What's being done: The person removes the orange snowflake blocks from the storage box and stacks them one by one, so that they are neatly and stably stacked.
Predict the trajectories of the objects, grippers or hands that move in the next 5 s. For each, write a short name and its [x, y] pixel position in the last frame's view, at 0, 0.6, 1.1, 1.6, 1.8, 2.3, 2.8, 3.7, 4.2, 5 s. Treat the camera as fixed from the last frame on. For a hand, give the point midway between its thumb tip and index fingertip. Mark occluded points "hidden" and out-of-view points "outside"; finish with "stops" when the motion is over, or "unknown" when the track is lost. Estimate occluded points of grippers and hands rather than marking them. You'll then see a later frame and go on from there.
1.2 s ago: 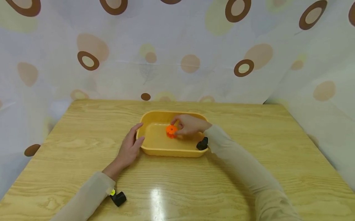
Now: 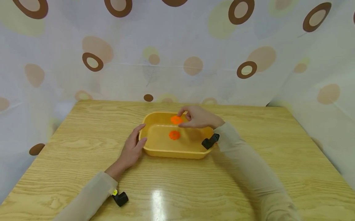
orange snowflake block: [176, 120] [193, 118] [211, 120] [221, 123] [224, 129] [223, 134] [223, 135] stops
right hand: [182, 121] [198, 120] [216, 122] [225, 127] [227, 131] [227, 135] [227, 135] [226, 132] [221, 124] [202, 116]

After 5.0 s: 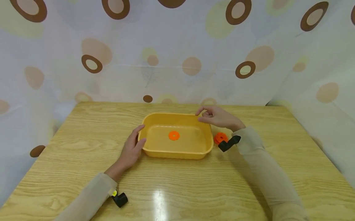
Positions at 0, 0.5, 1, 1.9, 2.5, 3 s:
right hand: [201, 117] [190, 116] [184, 118] [179, 131] [180, 135] [179, 135]

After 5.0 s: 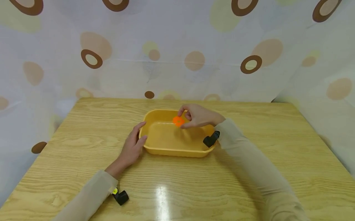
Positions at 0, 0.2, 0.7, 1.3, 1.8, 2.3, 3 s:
orange snowflake block: [179, 122] [180, 120] [194, 119] [218, 121] [227, 127] [225, 133] [224, 134]
right hand: [183, 123] [185, 121] [199, 120] [222, 123] [230, 129] [228, 134] [229, 133]

